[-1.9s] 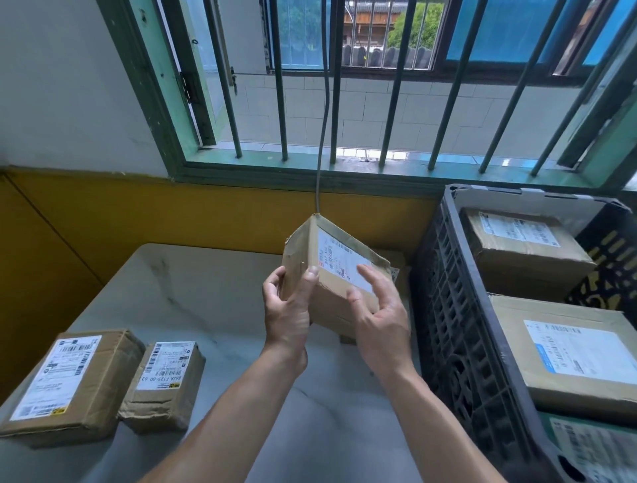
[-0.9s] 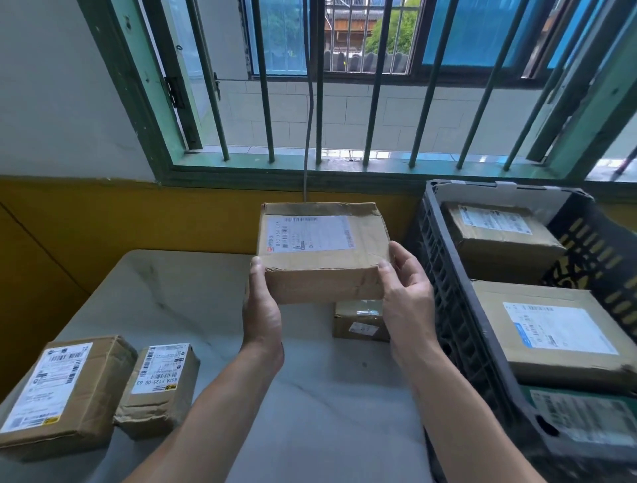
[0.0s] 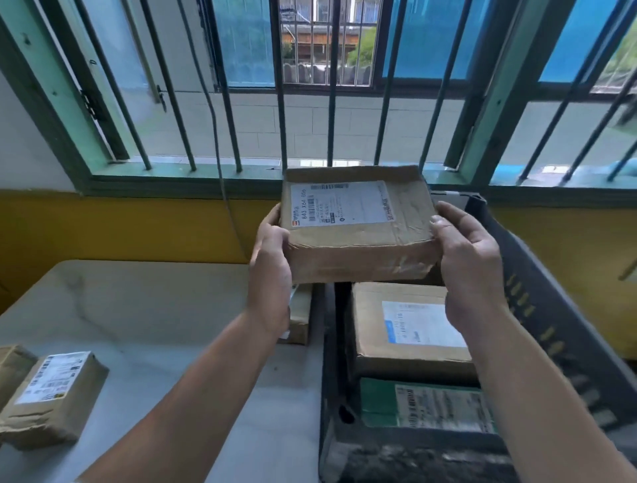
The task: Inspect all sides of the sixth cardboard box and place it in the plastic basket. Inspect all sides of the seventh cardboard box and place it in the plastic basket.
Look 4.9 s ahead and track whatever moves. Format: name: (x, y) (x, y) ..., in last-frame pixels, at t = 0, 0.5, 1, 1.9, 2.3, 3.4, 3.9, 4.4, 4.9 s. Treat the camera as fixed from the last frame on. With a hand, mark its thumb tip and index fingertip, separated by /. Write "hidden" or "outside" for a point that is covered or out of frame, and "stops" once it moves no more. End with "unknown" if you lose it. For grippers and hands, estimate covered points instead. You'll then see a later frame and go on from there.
large cardboard box with white label: (358, 223) (422, 262) (430, 302) (426, 363) (438, 365) stops
small narrow cardboard box: (54, 396) (54, 396) (54, 396) (54, 396) (54, 396) (54, 396) (77, 391) (90, 380) (178, 319)
left hand: (288, 237)/(291, 206) (381, 232)/(367, 226) (397, 258)/(387, 246) (420, 284)/(413, 297) (391, 264)/(401, 268) (102, 327)/(107, 324) (23, 368)/(22, 362) (39, 372)/(42, 363) (120, 332)/(129, 300)
right hand: (436, 217)/(435, 200) (496, 236)/(498, 229) (495, 259)/(486, 261) (494, 314)/(488, 323) (500, 259)/(486, 265) (87, 325)/(84, 328) (43, 390)/(74, 373) (61, 382)/(61, 368) (156, 330)/(169, 303)

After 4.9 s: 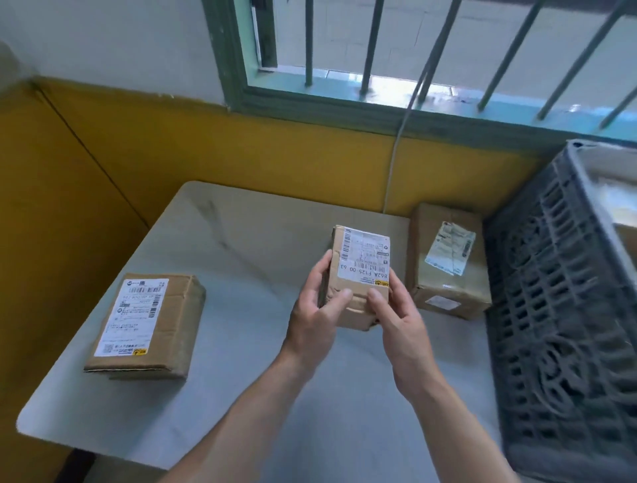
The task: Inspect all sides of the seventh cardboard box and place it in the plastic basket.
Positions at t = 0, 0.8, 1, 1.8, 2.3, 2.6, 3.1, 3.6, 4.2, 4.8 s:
small narrow cardboard box: (358, 276) (422, 274) (418, 275) (420, 284) (413, 285) (412, 283) (417, 275) (429, 273) (413, 275) (412, 272)
left hand: (349, 297)/(336, 255) (444, 288)/(427, 248) (441, 275)/(432, 251) (446, 238)/(420, 234) (425, 226)/(422, 238) (418, 250)/(398, 224) (432, 248)/(409, 211) (448, 235)/(408, 210) (426, 254)/(399, 220) (423, 252)/(422, 220)
right hand: (367, 294)/(374, 265) (454, 274)/(456, 249) (442, 284)/(450, 251) (457, 249)/(439, 239) (458, 250)/(447, 232) (451, 247)/(447, 226) (442, 252)/(458, 226) (458, 241)/(456, 222) (447, 249)/(455, 227) (438, 278)/(443, 233)

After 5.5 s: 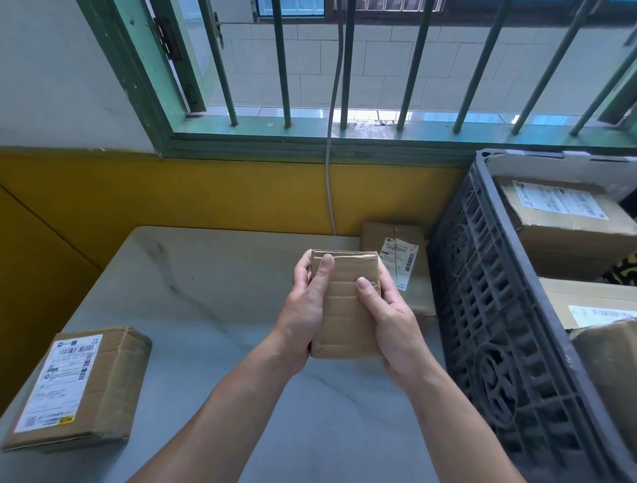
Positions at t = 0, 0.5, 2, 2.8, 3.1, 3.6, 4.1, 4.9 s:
small narrow cardboard box: (345, 304) (349, 319) (353, 303) (350, 298) (356, 298) (355, 298) (344, 306) (355, 294)
left hand: (334, 253)/(326, 247) (334, 251)/(333, 247) (334, 273)/(350, 272) (336, 282)/(354, 265) (351, 293)/(358, 261) (338, 274)/(334, 253) (318, 255)/(348, 268) (340, 279)/(330, 247)
right hand: (350, 279)/(358, 256) (359, 264)/(358, 258) (373, 254)/(379, 235) (353, 300)/(349, 262) (360, 282)/(367, 251) (357, 271)/(364, 249) (346, 284)/(365, 243) (355, 277)/(374, 249)

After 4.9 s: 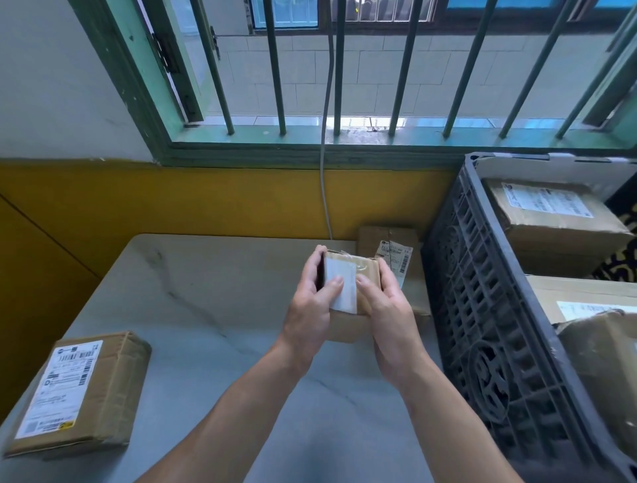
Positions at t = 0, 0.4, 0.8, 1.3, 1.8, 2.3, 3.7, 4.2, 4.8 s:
small narrow cardboard box: (350, 294) (342, 304) (343, 303) (337, 288) (349, 295) (343, 276) (352, 333) (542, 279) outside
left hand: (336, 280)/(326, 249) (317, 254)/(329, 260) (332, 291)/(323, 253) (328, 278)/(323, 250) (356, 299)/(336, 258) (366, 305)/(296, 249) (302, 313)/(284, 272) (439, 248)/(440, 203) (627, 214)/(601, 176)
right hand: (350, 277)/(369, 250) (348, 297)/(352, 267) (349, 278)/(357, 258) (351, 307)/(360, 259) (347, 267)/(375, 246) (362, 263)/(372, 252) (404, 320)/(388, 303) outside/(573, 237) outside

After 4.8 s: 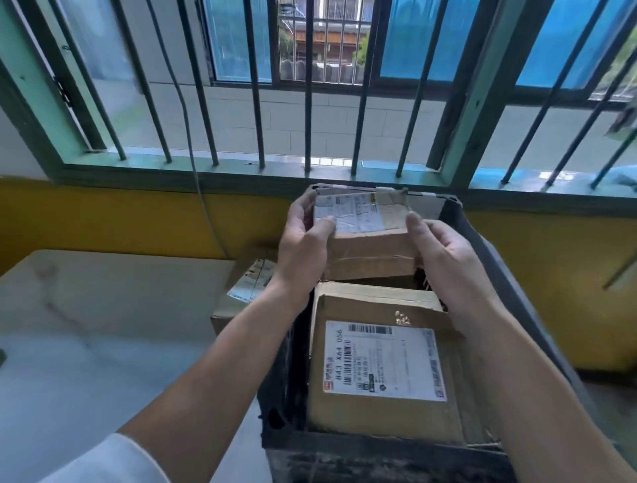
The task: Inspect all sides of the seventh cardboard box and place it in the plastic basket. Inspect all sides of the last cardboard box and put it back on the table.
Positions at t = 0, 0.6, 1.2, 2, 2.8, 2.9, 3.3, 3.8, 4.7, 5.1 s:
small narrow cardboard box: (364, 232) (373, 277) (380, 281) stops
medium cardboard box with yellow-marked label: (2, 358) (2, 358) (2, 358) (2, 358) (2, 358) (2, 358) outside outside (74, 274) (70, 288)
left hand: (330, 219)/(320, 193) (354, 261)/(355, 245) (350, 252)/(348, 239) (206, 274)/(215, 262) outside/(4, 352) outside outside outside (70, 296)/(93, 270) (71, 281)/(103, 269)
right hand: (412, 211)/(398, 221) (408, 277)/(406, 271) (413, 260)/(416, 260) (206, 257)/(202, 241) (11, 357)/(25, 345) outside/(1, 356) outside outside (89, 286)/(145, 268) (93, 284)/(137, 267)

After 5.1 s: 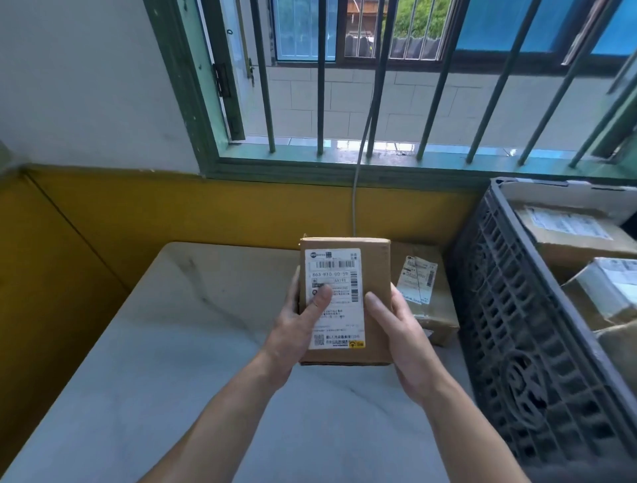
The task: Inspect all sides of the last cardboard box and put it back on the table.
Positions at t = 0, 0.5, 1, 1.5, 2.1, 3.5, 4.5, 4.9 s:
medium cardboard box with yellow-marked label: (345, 301) (349, 316) (342, 303) (344, 291) (338, 300) (339, 317) (338, 299) (345, 297)
left hand: (332, 291)/(326, 274) (333, 275)/(325, 263) (315, 276)/(330, 260) (325, 261)/(313, 254) (312, 269)/(325, 263) (316, 253)/(311, 254) (320, 284)/(299, 277) (328, 284)/(324, 271)
right hand: (355, 295)/(364, 273) (371, 275)/(361, 264) (378, 272)/(358, 264) (361, 279)/(357, 267) (374, 282)/(358, 265) (354, 285)/(359, 264) (367, 273)/(381, 267) (344, 285)/(354, 272)

